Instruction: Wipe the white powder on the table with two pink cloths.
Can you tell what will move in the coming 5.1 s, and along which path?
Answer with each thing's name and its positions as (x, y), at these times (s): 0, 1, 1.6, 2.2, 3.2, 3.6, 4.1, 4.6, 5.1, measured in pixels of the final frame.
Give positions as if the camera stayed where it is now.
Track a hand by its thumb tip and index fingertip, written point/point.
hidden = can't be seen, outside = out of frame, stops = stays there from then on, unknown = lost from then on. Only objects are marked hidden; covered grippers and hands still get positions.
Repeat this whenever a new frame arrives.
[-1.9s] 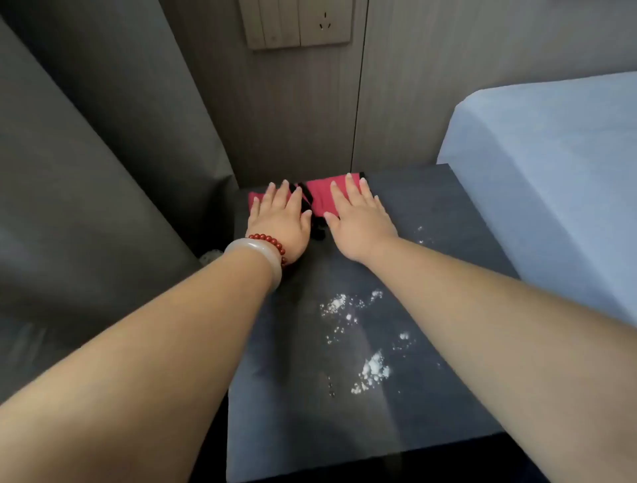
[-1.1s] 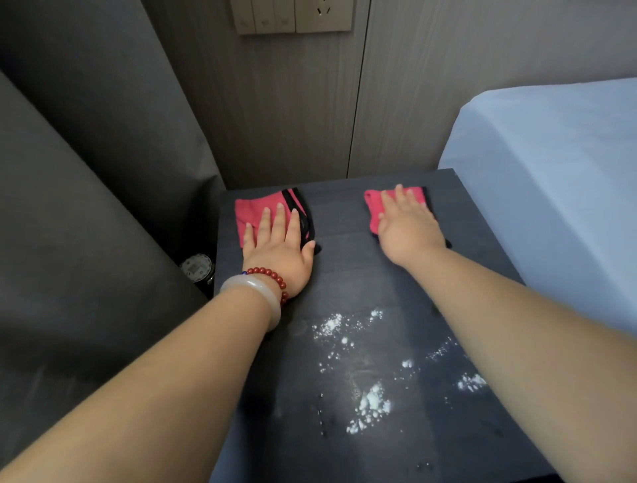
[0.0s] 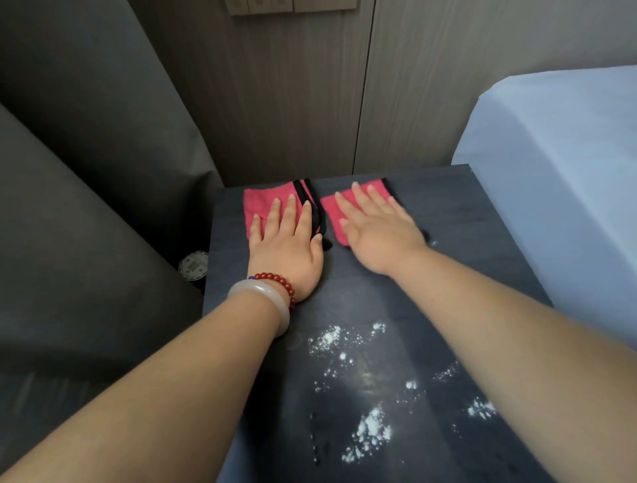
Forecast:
pink cloth with black trim and loop: (281, 209) (302, 227) (302, 224) (297, 208) (295, 216) stops
pink cloth with black edge: (358, 210) (403, 254) (448, 187) (420, 247) (410, 313) (434, 311) (417, 329) (440, 324) (507, 316)
left hand: (315, 231)/(304, 198) (330, 231)/(316, 197) (329, 230)/(316, 195) (325, 220)/(310, 189) (321, 262)/(311, 228) (321, 289)/(314, 252) (320, 289)/(314, 251) (321, 290)/(318, 253) (321, 290)/(320, 253)
right hand: (346, 215)/(341, 188) (379, 257)/(377, 220) (425, 187)/(435, 165) (405, 253)/(402, 219) (388, 319)/(385, 275) (407, 314)/(410, 272) (395, 337)/(388, 291) (423, 332)/(415, 288) (474, 316)/(480, 278)

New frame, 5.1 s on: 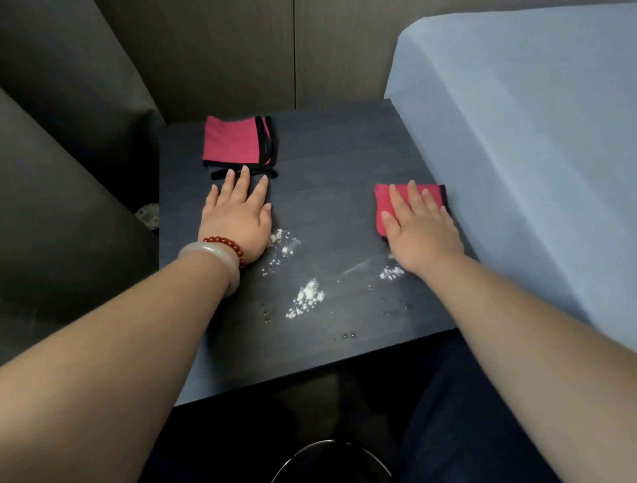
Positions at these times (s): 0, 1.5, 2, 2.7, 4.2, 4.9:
pink cloth with black trim and loop: (238, 143) (238, 143) (238, 143) (238, 143) (217, 144) (199, 145)
pink cloth with black edge: (411, 210) (380, 287) (369, 304) (405, 268) (310, 175) (285, 125)
left hand: (265, 202)/(262, 174) (263, 262)/(245, 229) (262, 262)/(244, 230) (256, 262)/(243, 231) (234, 160)/(228, 152) (229, 156)/(222, 129)
right hand: (387, 212)/(393, 185) (360, 295)/(359, 254) (350, 315)/(345, 273) (378, 271)/(390, 234) (289, 180)/(291, 154) (265, 127)/(265, 107)

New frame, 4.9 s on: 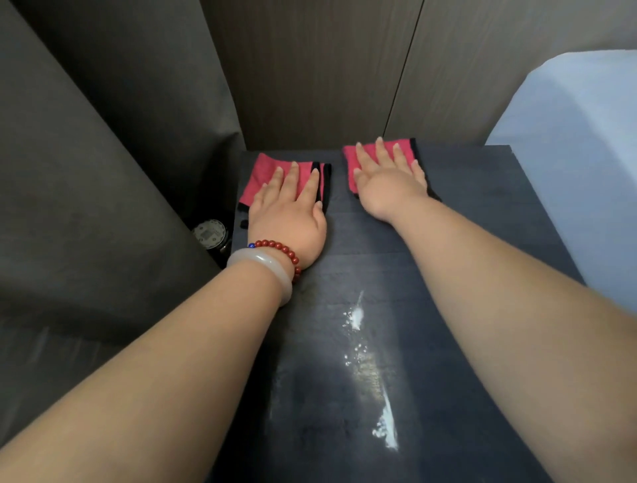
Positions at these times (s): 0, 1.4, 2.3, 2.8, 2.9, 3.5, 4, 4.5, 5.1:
pink cloth with black edge: (381, 166) (375, 172) (368, 242) (371, 279) (376, 332) (453, 377) (393, 419) (383, 447) (383, 437)
left hand: (316, 199)/(312, 165) (310, 198)/(301, 165) (304, 205)/(295, 176) (286, 277)/(280, 239) (286, 278)/(281, 239) (291, 329)/(284, 281) (290, 341)/(285, 293) stops
right hand: (359, 167)/(360, 143) (351, 171)/(355, 146) (343, 247)/(335, 213) (344, 287)/(335, 248) (351, 346)/(339, 295) (433, 390)/(423, 341) (362, 439)/(342, 375) (336, 453)/(324, 379) (344, 439)/(338, 359)

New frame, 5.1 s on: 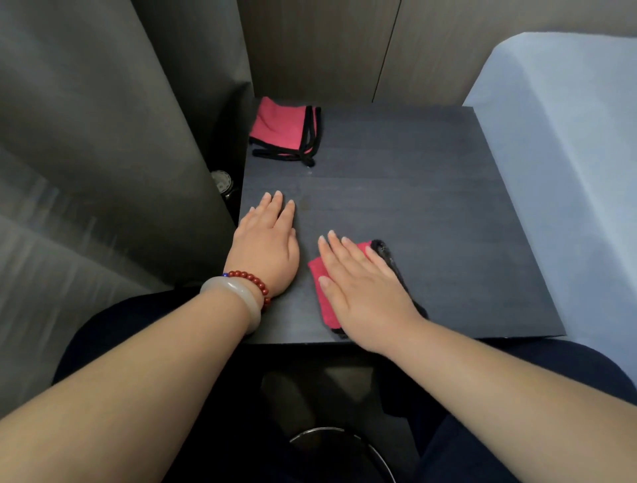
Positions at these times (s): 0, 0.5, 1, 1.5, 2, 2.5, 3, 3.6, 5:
pink cloth with black trim and loop: (285, 128) (285, 128) (285, 128) (285, 128) (285, 128) (285, 128) (285, 128) (285, 127) (291, 174)
pink cloth with black edge: (354, 285) (343, 290) (349, 284) (327, 288) (334, 271) (366, 226) (340, 245) (350, 208) (413, 129)
left hand: (289, 227)/(288, 196) (289, 226)/(288, 197) (288, 226)/(288, 197) (289, 226)/(289, 198) (289, 226)/(288, 197) (290, 226)/(290, 199) (289, 228)/(289, 201) (297, 162)/(294, 133) (311, 170)/(305, 141)
right hand: (327, 276)/(325, 236) (324, 234)/(337, 193) (350, 321)/(339, 294) (343, 312)/(325, 286) (346, 297)/(327, 267) (367, 241)/(367, 222) (355, 270)/(337, 249) (344, 235)/(346, 212) (410, 126)/(428, 126)

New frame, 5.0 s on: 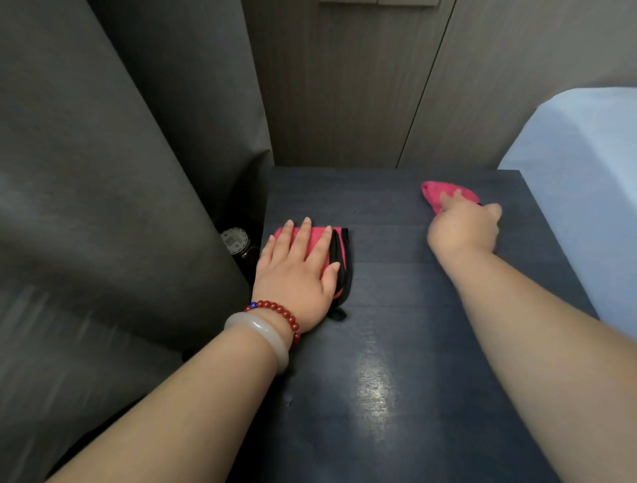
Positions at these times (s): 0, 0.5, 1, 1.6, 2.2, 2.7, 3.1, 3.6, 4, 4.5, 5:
pink cloth with black trim and loop: (311, 259) (303, 218) (279, 198) (318, 216) (285, 182) (311, 192) (384, 201) (374, 204) stops
pink cloth with black edge: (451, 199) (292, 184) (386, 202) (348, 292) (338, 239) (341, 322) (431, 298) (336, 335) (380, 292) (441, 307) (322, 256)
left hand: (335, 260)/(327, 222) (304, 210)/(298, 207) (286, 182)/(272, 191) (329, 217)/(319, 199) (282, 181)/(278, 160) (319, 186)/(314, 173) (395, 193)/(387, 160) (287, 262)/(278, 230) (285, 277)/(275, 241) (284, 277)/(274, 245) (287, 315)/(272, 274)
right hand: (448, 197)/(469, 196) (295, 194)/(310, 182) (397, 218)/(379, 204) (371, 316)/(340, 291) (351, 262)/(329, 239) (361, 355)/(331, 323) (445, 326)/(420, 295) (360, 369)/(326, 334) (406, 322)/(373, 295) (452, 343)/(423, 303) (336, 278)/(315, 263)

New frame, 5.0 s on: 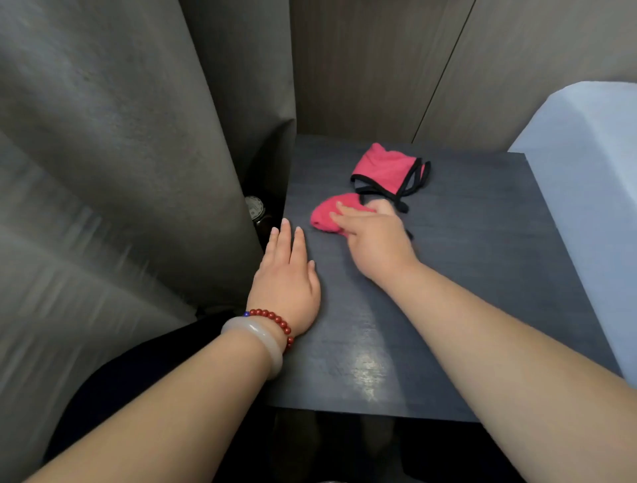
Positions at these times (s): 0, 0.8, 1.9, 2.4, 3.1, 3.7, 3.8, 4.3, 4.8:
pink cloth with black edge: (340, 213) (317, 147) (323, 294) (370, 294) (406, 303) (469, 296) (350, 338) (332, 346) (432, 270)
left hand: (308, 258)/(296, 223) (310, 255)/(299, 219) (331, 204)/(337, 180) (330, 203)/(336, 177) stops
right hand: (351, 233)/(333, 219) (326, 158)/(323, 140) (337, 324)/(315, 295) (367, 320)/(356, 302) (415, 330)/(393, 303) (475, 323)/(459, 294) (363, 361)/(350, 336) (351, 378)/(320, 350) (445, 301)/(425, 272)

